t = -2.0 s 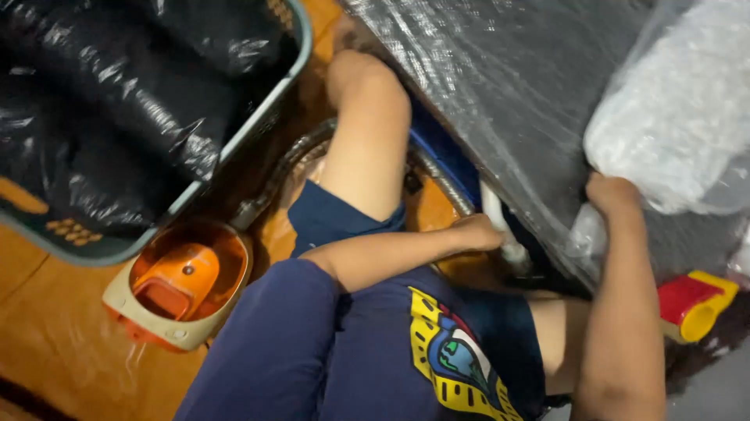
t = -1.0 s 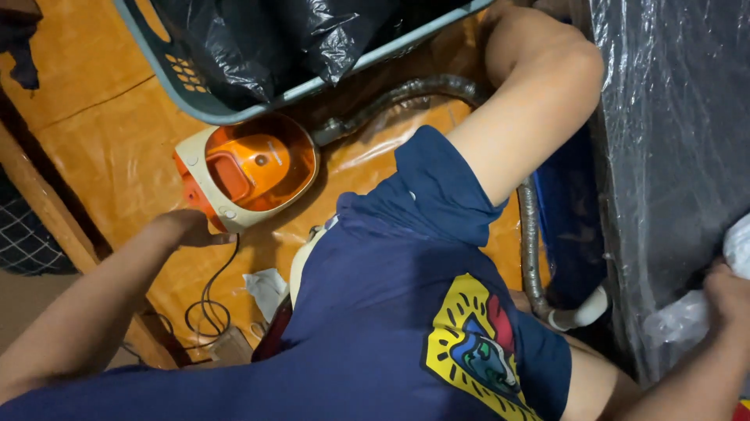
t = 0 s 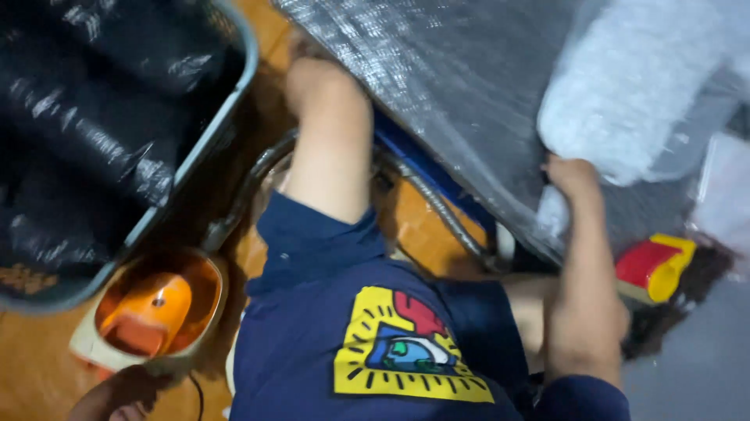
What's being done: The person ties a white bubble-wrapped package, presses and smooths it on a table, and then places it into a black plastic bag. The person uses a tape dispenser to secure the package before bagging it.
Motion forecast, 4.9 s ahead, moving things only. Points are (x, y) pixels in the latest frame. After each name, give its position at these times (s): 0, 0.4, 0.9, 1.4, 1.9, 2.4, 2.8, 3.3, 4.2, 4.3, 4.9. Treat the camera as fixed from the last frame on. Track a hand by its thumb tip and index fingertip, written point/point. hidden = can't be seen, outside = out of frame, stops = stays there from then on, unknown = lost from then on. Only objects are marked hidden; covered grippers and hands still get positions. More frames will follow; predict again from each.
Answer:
white package in clear plastic bag: (633, 84) (646, 82) (663, 87) (725, 8) (622, 70) (628, 75) (636, 53) (650, 57) (615, 91) stops
left hand: (160, 385)/(172, 381) (462, 120)/(444, 109) (632, 76)/(578, 80) (722, 128)/outside (596, 172)/(632, 138) (558, 88)/(513, 75) (611, 47)/(583, 19) (589, 160)/(665, 116) (506, 177)/(506, 177) (510, 199)/(510, 187) (510, 193)/(504, 183)
right hand: (543, 170)/(551, 163) (551, 149)/(553, 168) (564, 147)/(560, 166) (570, 128)/(581, 144) (523, 162)/(508, 167) (544, 187)/(559, 189) (558, 163)/(560, 173) (521, 150)/(516, 151) (532, 152)/(526, 160) (544, 149)/(529, 162) (567, 139)/(520, 155)

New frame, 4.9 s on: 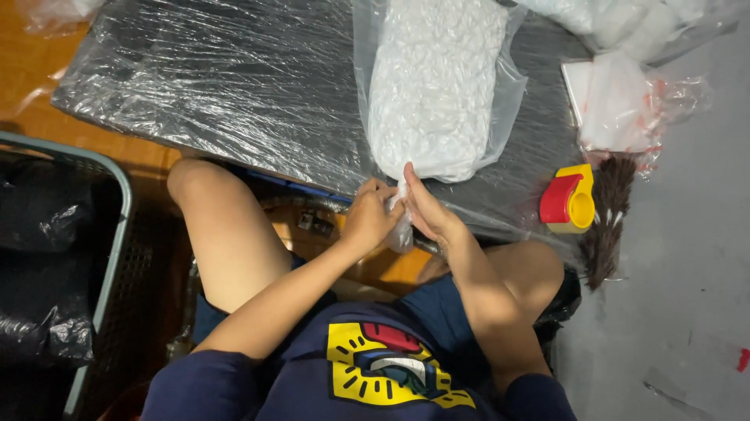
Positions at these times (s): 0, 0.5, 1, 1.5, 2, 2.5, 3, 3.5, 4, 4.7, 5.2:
white package in clear plastic bag: (434, 88) (435, 96) (433, 100) (428, 102) (431, 86) (452, 104) (445, 135) (449, 143) (441, 127) (422, 116) (424, 119)
strip of clear tape: hidden hidden hidden hidden hidden outside outside outside outside (409, 216) (408, 214)
left hand: (403, 204)/(397, 196) (393, 207)/(397, 201) (410, 215)/(404, 200) (406, 203)/(406, 206) (393, 205)/(397, 208) (388, 197)/(393, 206) (386, 198)/(392, 208) (394, 201)/(400, 211) (383, 200)/(388, 202) (368, 187)/(393, 208) (390, 186)/(401, 204)
right hand: (401, 151)/(392, 170) (399, 205)/(393, 203) (400, 208)/(399, 202) (398, 213)/(397, 203) (417, 258)/(419, 234) (600, 336)/(598, 326) outside outside outside (414, 218)/(423, 226) (407, 208)/(416, 216)

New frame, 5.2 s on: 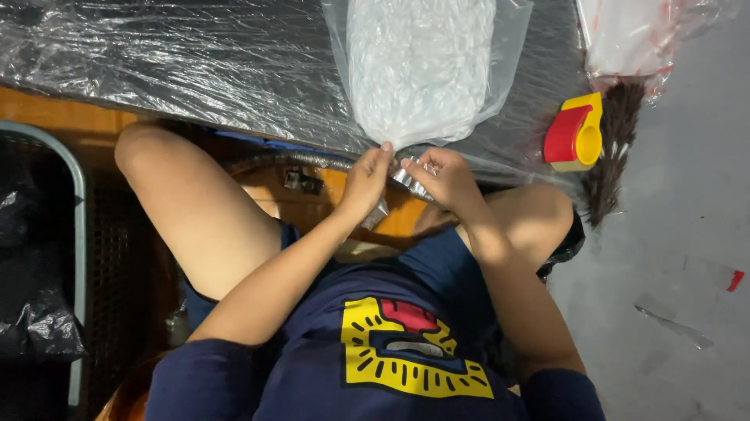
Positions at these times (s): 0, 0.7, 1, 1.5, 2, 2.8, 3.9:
white package in clear plastic bag: (422, 56) (420, 65) (418, 70) (418, 84) (414, 81) (419, 73) (422, 101)
strip of clear tape: (410, 173) (409, 179) (400, 179) (388, 183) hidden hidden (411, 197)
left hand: (386, 141)/(399, 160) (383, 147)/(388, 169) (379, 155)/(383, 186) (374, 170)/(380, 195) (376, 175)/(393, 195) (382, 182)/(387, 182) (403, 200)/(411, 197)
right hand: (406, 164)/(416, 172) (417, 170)/(415, 171) (410, 183)/(405, 179) (378, 180)/(378, 174) (377, 187)/(385, 197) (358, 175)/(357, 171) (426, 201)/(424, 203)

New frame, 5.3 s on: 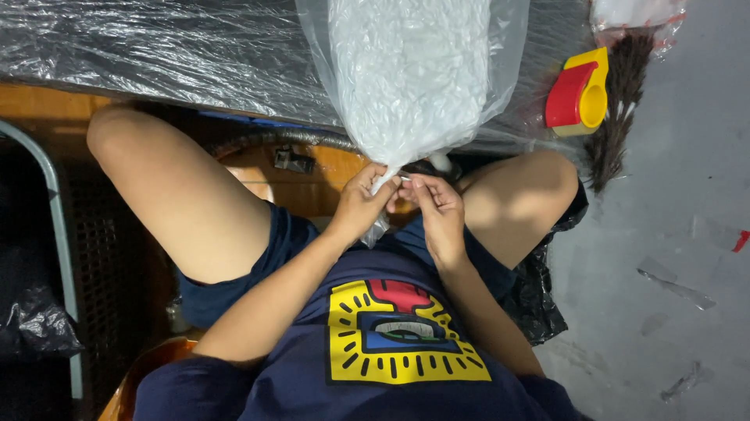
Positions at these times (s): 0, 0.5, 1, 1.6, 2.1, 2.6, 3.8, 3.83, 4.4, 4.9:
white package in clear plastic bag: (410, 68) (409, 71) (407, 71) (410, 73) (410, 64) (410, 44) (407, 9) (406, 8) (412, 9) (441, 8)
left hand: (395, 182)/(395, 179) (398, 181)/(394, 173) (398, 182)/(394, 174) (400, 181)/(395, 172) (396, 178)/(398, 172) (388, 178)/(390, 173) (353, 167)/(359, 176) (353, 167)/(357, 175) (348, 169)/(348, 169) (366, 170)/(373, 162)
right hand: (417, 180)/(413, 173) (416, 183)/(417, 169) (412, 178)/(413, 173) (410, 175)/(409, 172) (409, 179)/(407, 178) (388, 175)/(385, 184) (351, 170)/(353, 176) (349, 170)/(350, 175) (390, 177)/(395, 167) (419, 149)/(414, 112)

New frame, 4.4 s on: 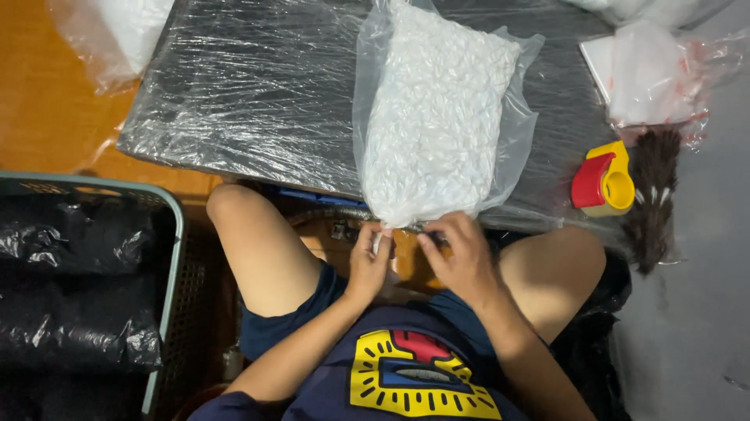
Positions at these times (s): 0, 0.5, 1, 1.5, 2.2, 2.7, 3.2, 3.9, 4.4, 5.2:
white package in clear plastic bag: (437, 117) (455, 116) (457, 109) (456, 95) (453, 84) (448, 80) (448, 77) (449, 79) (441, 121) (444, 93)
left hand: (387, 232)/(387, 232) (397, 229)/(403, 223) (427, 201)/(427, 188) (441, 221)/(444, 152) (436, 154)/(432, 131) (440, 118)/(418, 121) (432, 133)/(429, 97) (425, 159)/(434, 108) (428, 198)/(428, 152) (459, 94)/(422, 103)
right hand: (418, 237)/(422, 229) (443, 216)/(436, 186) (448, 212)/(445, 189) (459, 189)/(462, 167) (431, 179)/(430, 144) (430, 174)/(438, 108) (431, 165)/(437, 123) (447, 172)/(456, 101) (445, 208)/(461, 139) (463, 145)/(463, 115)

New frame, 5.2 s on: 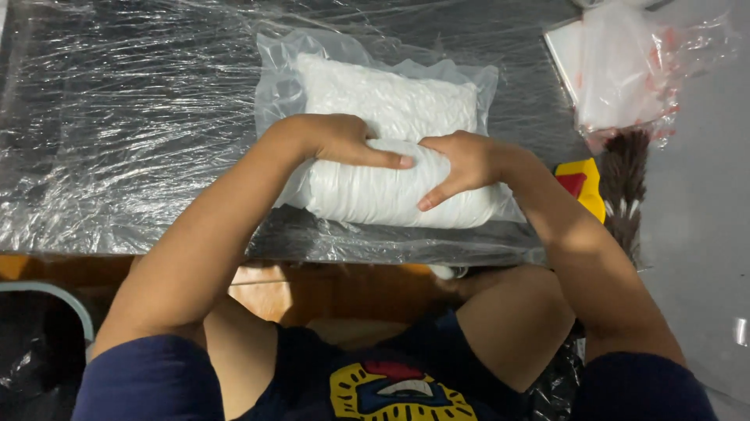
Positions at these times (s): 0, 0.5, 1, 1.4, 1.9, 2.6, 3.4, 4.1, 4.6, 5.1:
white package in clear plastic bag: (393, 146) (397, 149) (395, 138) (400, 120) (407, 96) (405, 87) (403, 116) (400, 146) (403, 163) (406, 172)
left hand: (409, 168)/(368, 153) (429, 206)/(397, 137) (415, 126)/(393, 126) (413, 69)/(399, 71) (408, 31)/(384, 57) (403, 22)/(388, 46) (401, 61)/(389, 63) (419, 164)/(398, 111) (413, 234)/(395, 155) (407, 244)/(407, 169)
right hand: (421, 212)/(419, 158) (422, 205)/(416, 161) (420, 147)/(416, 116) (421, 81)/(430, 109) (414, 32)/(422, 52) (410, 27)/(421, 51) (416, 67)/(420, 54) (415, 150)/(430, 118) (416, 184)/(433, 151) (414, 196)/(432, 158)

